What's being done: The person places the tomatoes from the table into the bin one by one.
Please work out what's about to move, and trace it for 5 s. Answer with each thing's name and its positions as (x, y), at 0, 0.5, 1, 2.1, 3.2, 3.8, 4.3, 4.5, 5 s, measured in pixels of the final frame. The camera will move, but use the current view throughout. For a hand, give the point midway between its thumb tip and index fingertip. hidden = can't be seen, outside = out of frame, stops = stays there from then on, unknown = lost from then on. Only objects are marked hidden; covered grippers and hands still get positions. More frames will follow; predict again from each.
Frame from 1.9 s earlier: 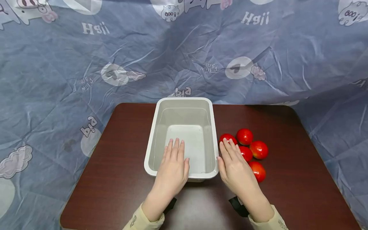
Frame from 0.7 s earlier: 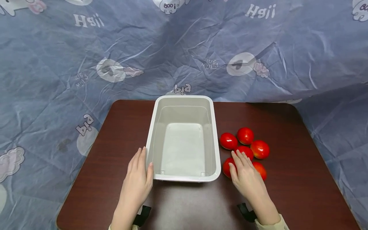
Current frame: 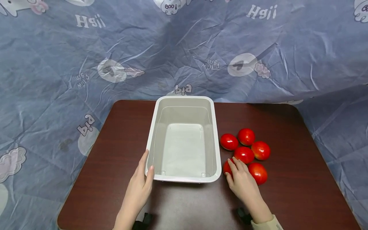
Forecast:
red tomato: (231, 168) (231, 167) (229, 167) (222, 127) (194, 170) stops
right hand: (232, 167) (231, 169) (231, 169) (226, 130) (214, 132) (230, 136) (232, 141) stops

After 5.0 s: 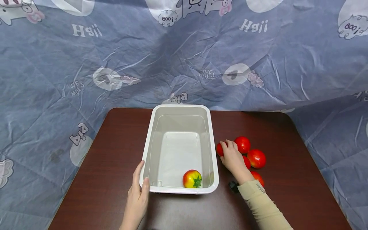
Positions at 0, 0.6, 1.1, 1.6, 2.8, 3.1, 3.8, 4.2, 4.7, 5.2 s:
red tomato: (223, 149) (223, 150) (223, 145) (225, 134) (169, 174) stops
right hand: (226, 150) (225, 149) (226, 144) (230, 133) (214, 140) (232, 138) (239, 157) (239, 160) stops

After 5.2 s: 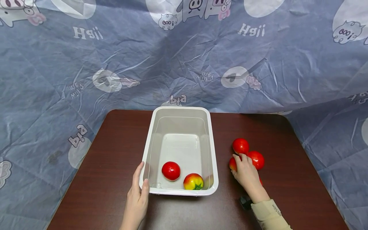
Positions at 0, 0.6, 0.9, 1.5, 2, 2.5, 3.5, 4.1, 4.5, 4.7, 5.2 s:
red tomato: (237, 164) (236, 159) (234, 151) (224, 138) (213, 141) (193, 153) stops
right hand: (238, 163) (237, 158) (236, 150) (227, 138) (214, 142) (207, 146) (245, 149) (256, 157) (256, 158) (257, 158) (258, 155)

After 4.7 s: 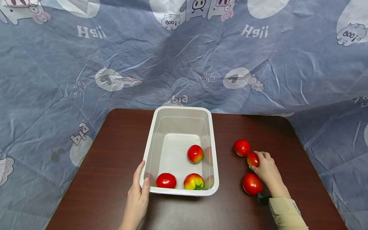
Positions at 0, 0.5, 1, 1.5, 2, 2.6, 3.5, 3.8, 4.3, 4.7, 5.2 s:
red tomato: (254, 160) (256, 158) (250, 151) (239, 143) (221, 143) (204, 151) (177, 140) stops
right hand: (258, 160) (259, 157) (253, 149) (244, 143) (226, 144) (208, 153) (226, 153) (237, 156) (247, 168) (249, 174) (250, 182)

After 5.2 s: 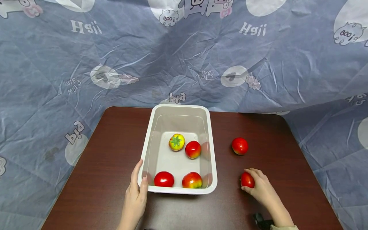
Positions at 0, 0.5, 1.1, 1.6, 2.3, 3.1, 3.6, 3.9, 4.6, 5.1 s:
red tomato: (248, 181) (248, 181) (246, 174) (242, 166) (233, 151) (210, 152) (167, 147) stops
right hand: (248, 179) (248, 179) (245, 172) (241, 165) (232, 150) (209, 153) (207, 154) (214, 150) (238, 144) (242, 143)

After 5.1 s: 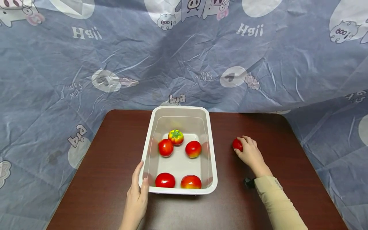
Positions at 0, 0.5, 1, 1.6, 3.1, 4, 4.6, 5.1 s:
red tomato: (239, 145) (239, 145) (239, 146) (239, 146) (232, 137) (222, 138) (210, 145) (205, 151)
right hand: (242, 144) (241, 145) (242, 145) (242, 145) (235, 139) (226, 141) (214, 148) (208, 153)

